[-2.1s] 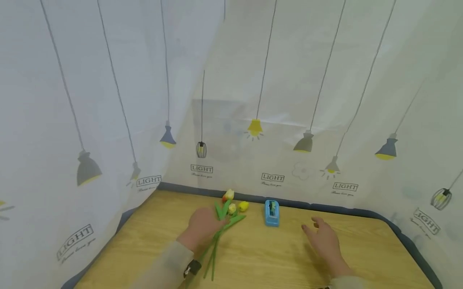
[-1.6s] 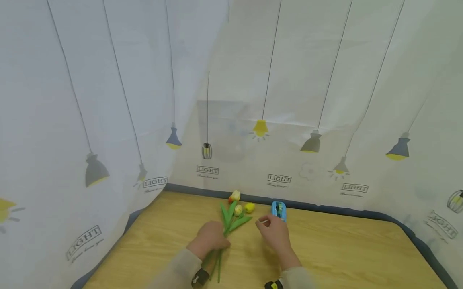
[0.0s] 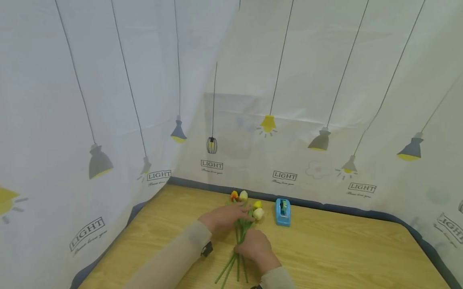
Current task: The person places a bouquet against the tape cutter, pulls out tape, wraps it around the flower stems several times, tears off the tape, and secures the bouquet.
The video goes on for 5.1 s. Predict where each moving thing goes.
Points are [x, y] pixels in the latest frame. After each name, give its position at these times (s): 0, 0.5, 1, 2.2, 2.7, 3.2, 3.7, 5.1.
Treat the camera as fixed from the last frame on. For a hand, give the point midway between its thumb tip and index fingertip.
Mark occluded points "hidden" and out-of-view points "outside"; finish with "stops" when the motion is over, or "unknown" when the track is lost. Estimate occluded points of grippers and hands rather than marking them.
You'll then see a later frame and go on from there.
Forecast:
bouquet of artificial tulips: [242, 227] [238, 226] [234, 222] [216, 219] [223, 223] [236, 226] [250, 227] [253, 247]
left hand: [245, 216] [242, 215] [236, 216] [228, 221] [236, 223] [258, 226] [266, 228] [267, 242]
right hand: [240, 242] [238, 244] [246, 244] [265, 234] [267, 227] [270, 228] [288, 239] [291, 245]

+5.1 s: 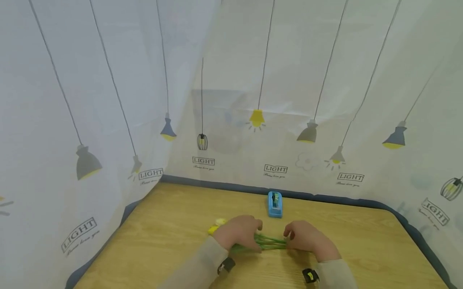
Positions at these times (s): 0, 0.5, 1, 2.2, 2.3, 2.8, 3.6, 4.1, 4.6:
left hand: [260, 235] [259, 203] [267, 198] [268, 203] stops
right hand: [283, 236] [283, 209] [278, 204] [277, 203] [278, 203] [276, 205] [275, 212] [275, 216] [277, 222]

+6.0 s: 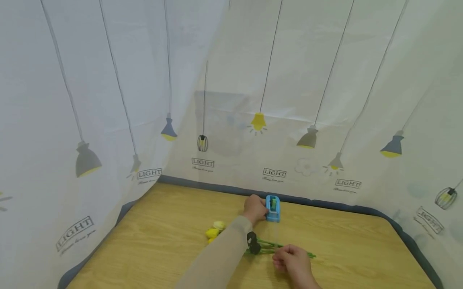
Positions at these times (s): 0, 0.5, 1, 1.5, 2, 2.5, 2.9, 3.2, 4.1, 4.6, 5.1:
bouquet of artificial tulips: [247, 243] [247, 243] [247, 243] [247, 243] [247, 243] [247, 243] [247, 243] [247, 243] [246, 239] [247, 237] [246, 234]
left hand: [267, 206] [267, 206] [267, 206] [267, 206] [267, 207] [266, 208] [266, 207] [263, 209] [257, 243] [260, 239] [261, 238]
right hand: [274, 246] [274, 248] [273, 247] [273, 245] [275, 249] [272, 250] [274, 247] [289, 241] [287, 246] [283, 244] [280, 244]

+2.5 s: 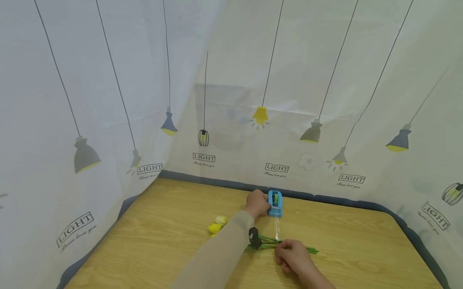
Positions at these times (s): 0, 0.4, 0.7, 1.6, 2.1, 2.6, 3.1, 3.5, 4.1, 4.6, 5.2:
bouquet of artificial tulips: [250, 239] [250, 239] [250, 239] [247, 236] [248, 233] [248, 230] [248, 228] [249, 224] [249, 221] stops
left hand: [268, 203] [268, 203] [265, 205] [259, 239] [262, 235] [262, 234] [262, 232] [274, 234] [273, 243] [267, 214] [266, 219]
right hand: [274, 246] [276, 243] [291, 237] [289, 242] [285, 240] [282, 240] [282, 238] [283, 234] [285, 232] [284, 232] [282, 234]

